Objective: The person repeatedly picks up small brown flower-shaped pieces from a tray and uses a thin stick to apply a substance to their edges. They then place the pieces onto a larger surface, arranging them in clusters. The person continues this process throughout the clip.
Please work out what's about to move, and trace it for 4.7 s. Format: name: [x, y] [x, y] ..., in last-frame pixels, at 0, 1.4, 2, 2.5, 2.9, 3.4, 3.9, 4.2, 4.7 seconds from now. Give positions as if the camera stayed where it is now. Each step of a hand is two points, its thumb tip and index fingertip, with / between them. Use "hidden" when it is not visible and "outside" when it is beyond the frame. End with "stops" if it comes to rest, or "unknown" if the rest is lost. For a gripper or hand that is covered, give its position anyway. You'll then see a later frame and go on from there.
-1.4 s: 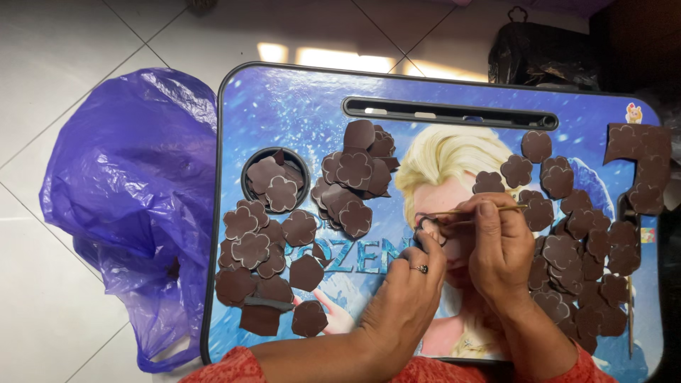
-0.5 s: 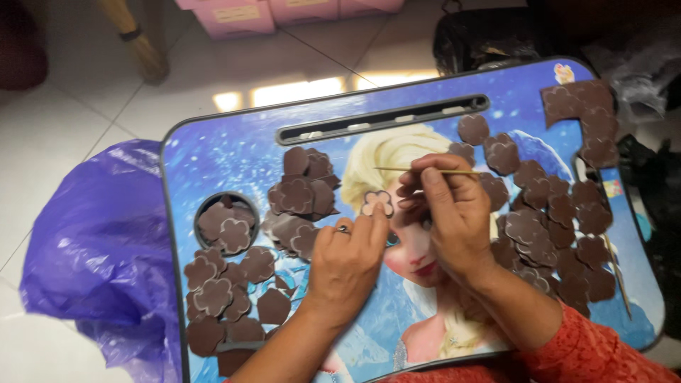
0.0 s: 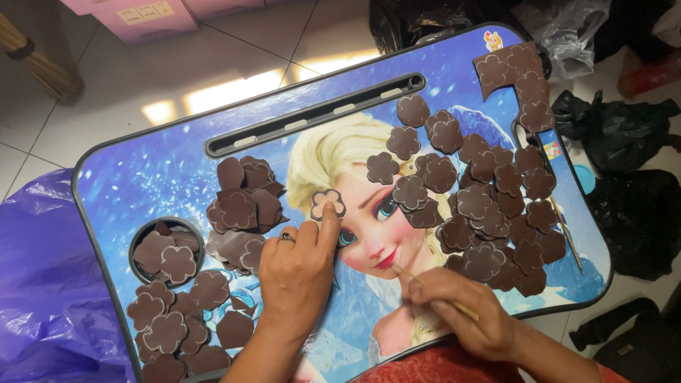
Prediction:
thin wooden-colored stick: [438, 294] [329, 184] [328, 186] [330, 182] [335, 177] [337, 177] [344, 174] [347, 175] [345, 186]
left hand: [322, 237]/[328, 202] [320, 236]/[317, 211] [321, 236]/[316, 212] [320, 236]/[315, 206] [323, 238]/[318, 206] [319, 239]/[317, 202] [320, 237]/[319, 196] stops
right hand: [432, 299]/[415, 294] [322, 184]/[319, 183] [318, 188]/[316, 184] [321, 183]/[318, 179] [327, 174]/[320, 175] [328, 177]/[326, 175] [334, 172]/[332, 170] [337, 173]/[336, 173] [333, 188]/[336, 186]

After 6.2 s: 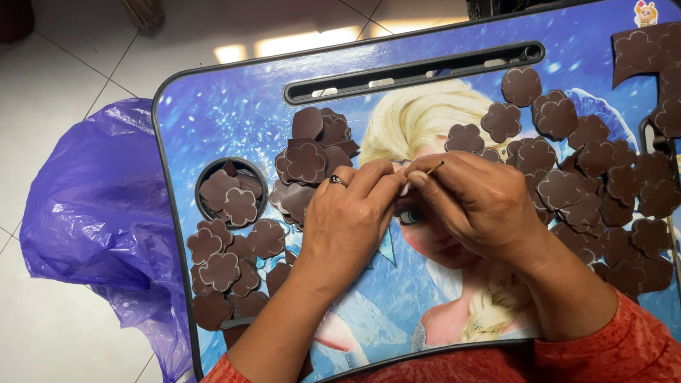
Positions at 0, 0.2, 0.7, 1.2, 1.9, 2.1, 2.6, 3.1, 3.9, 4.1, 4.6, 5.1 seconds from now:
thin wooden-colored stick: [426, 174] [421, 184] [414, 193] [417, 189] [417, 187] [419, 185] [416, 188] [421, 185] [420, 194] [461, 165] [469, 133] [491, 121]
left hand: [399, 194]/[401, 173] [398, 200]/[402, 174] [396, 200]/[398, 175] [391, 192]/[399, 173] [391, 189]/[399, 169] [392, 190]/[400, 170] [392, 190]/[400, 170] [393, 187]/[400, 168] [383, 191]/[400, 164] [392, 205]/[406, 163] [394, 201]/[408, 163] [413, 194]/[396, 161]
right hand: [416, 178]/[415, 167] [412, 188]/[410, 178] [405, 199]/[403, 185] [405, 191]/[401, 178] [407, 187]/[403, 174] [408, 186]/[405, 174] [407, 189]/[400, 173] [410, 187]/[406, 172] [405, 194]/[400, 178] [442, 156]/[439, 151] [466, 128]/[451, 124] [491, 123]/[464, 117]

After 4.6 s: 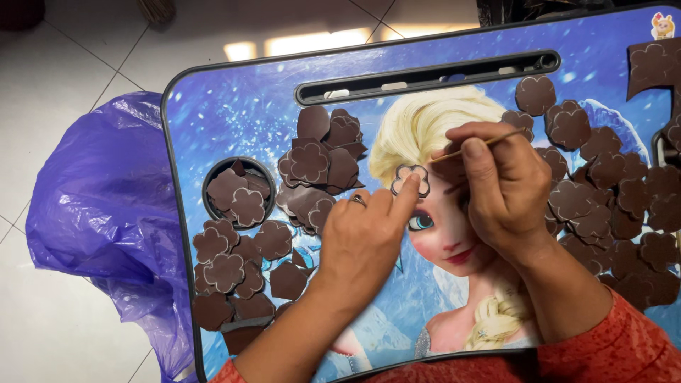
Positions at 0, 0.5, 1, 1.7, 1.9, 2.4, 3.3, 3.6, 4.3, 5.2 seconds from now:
thin wooden-colored stick: [477, 146] [498, 135] [457, 170] [457, 165] [457, 164] [459, 165] [478, 165] [438, 175] [427, 174] [443, 166]
angular brown leather piece: hidden hidden hidden hidden hidden [277, 147] [404, 193] stops
left hand: [400, 209]/[415, 173] [419, 204]/[404, 170] [406, 184]/[387, 167] [395, 183]/[389, 166] [341, 164]/[301, 148] [267, 164]/[261, 155] [411, 218]/[385, 174] [400, 215]/[386, 176] [391, 203]/[384, 182] [386, 191]/[380, 185]
right hand: [474, 141]/[459, 136] [498, 136]/[472, 129] [433, 187]/[422, 166] [422, 174]/[418, 166] [431, 176]/[430, 172] [429, 174]/[428, 173] [438, 172]/[435, 160] [419, 182]/[419, 169] [415, 179]/[420, 170] [424, 182]/[424, 171]

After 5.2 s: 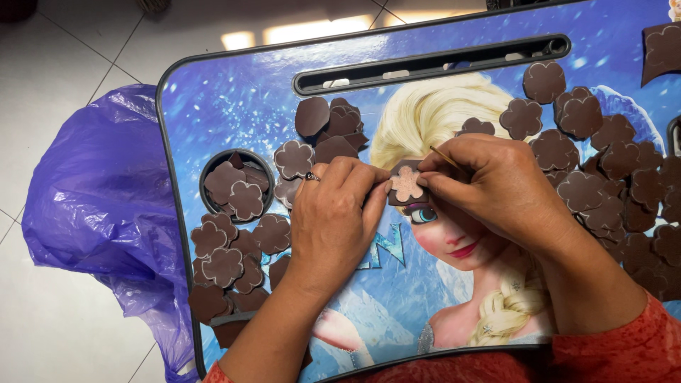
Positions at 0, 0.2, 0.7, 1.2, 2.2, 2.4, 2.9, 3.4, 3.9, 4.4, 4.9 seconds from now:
thin wooden-colored stick: [447, 160] [446, 161] [466, 149] [449, 157] [435, 190] [433, 190] [435, 187] [434, 177] [445, 166] [451, 178] [459, 173]
left hand: [386, 187]/[380, 180] [384, 184]/[384, 176] [395, 187]/[384, 178] [395, 195]/[400, 173] [396, 226]/[394, 226] [394, 226]/[393, 227] [398, 228]/[396, 223] [398, 225]/[399, 203] [417, 224]/[399, 184] [427, 228]/[403, 178] [428, 230]/[405, 181]
right hand: [426, 177]/[427, 165] [427, 178]/[430, 164] [440, 157]/[434, 152] [425, 179]/[427, 163] [411, 188]/[411, 186] [407, 190]/[409, 185] [412, 188]/[410, 181] [409, 176]/[410, 171] [418, 165]/[424, 160] [429, 171]/[434, 167] [441, 169]/[449, 169]

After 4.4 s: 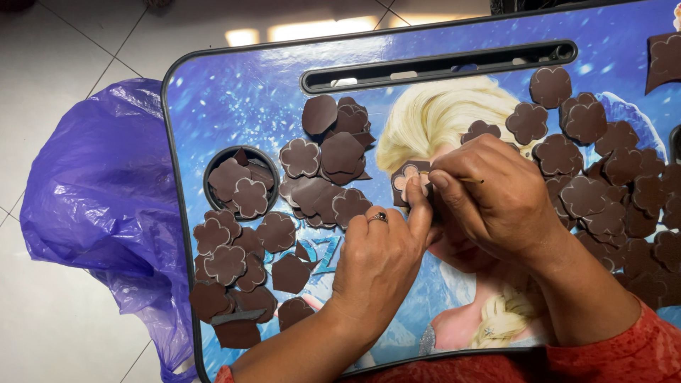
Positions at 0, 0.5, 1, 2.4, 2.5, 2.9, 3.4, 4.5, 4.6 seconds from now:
thin wooden-colored stick: [458, 181] [465, 177] [461, 190] [443, 205] [442, 205] [438, 204] [440, 197] [474, 181] [500, 171]
angular brown leather piece: [411, 183] [417, 185] [419, 186] [424, 187] [424, 186] [422, 185] [421, 184] [432, 185] [433, 184]
left hand: [431, 230]/[408, 180] [431, 232]/[410, 183] [427, 232]/[411, 183] [408, 203]/[410, 184] [407, 202]/[409, 185] [396, 205]/[408, 181] [394, 204]/[407, 182] [408, 201]/[409, 186] [414, 198]/[410, 183]
right hand: [436, 173]/[441, 169] [447, 172]/[455, 172] [437, 189]/[446, 189] [427, 205]/[430, 200] [424, 207]/[428, 202] [419, 205]/[422, 200] [421, 194]/[422, 187] [458, 170]/[463, 178] [488, 160]/[482, 169]

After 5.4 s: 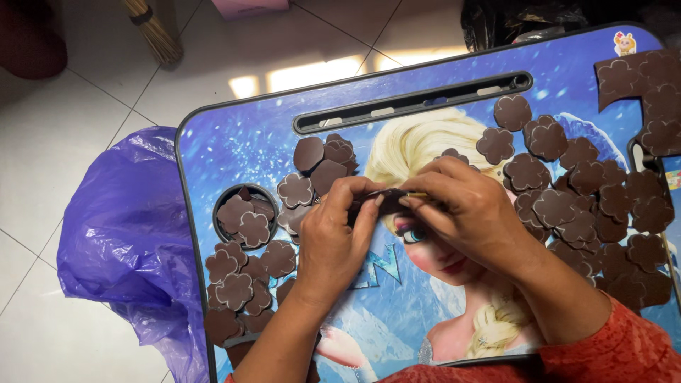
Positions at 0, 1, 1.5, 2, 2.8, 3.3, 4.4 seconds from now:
thin wooden-colored stick: [415, 195] [409, 202] [407, 206] [454, 157] [447, 170] [435, 179] [422, 185]
small tan flower template: [385, 196] [371, 194] [373, 223] [422, 182] [406, 193] [397, 204] [392, 205]
angular brown leather piece: [389, 200] [460, 167] [476, 154] stops
rounded brown leather piece: hidden hidden [350, 217] [370, 211] [394, 209] stops
left hand: [377, 199]/[370, 185] [365, 199]/[363, 181] [355, 248]/[343, 210] [362, 216]/[361, 202] [396, 223]/[381, 194] [391, 228]/[374, 194] [371, 211]/[368, 196]
right hand: [409, 204]/[406, 183] [448, 185]/[451, 147] [386, 218]/[387, 218] [437, 173]/[434, 178] [421, 183]/[414, 179] [408, 193]/[410, 187] [406, 194]/[416, 192]

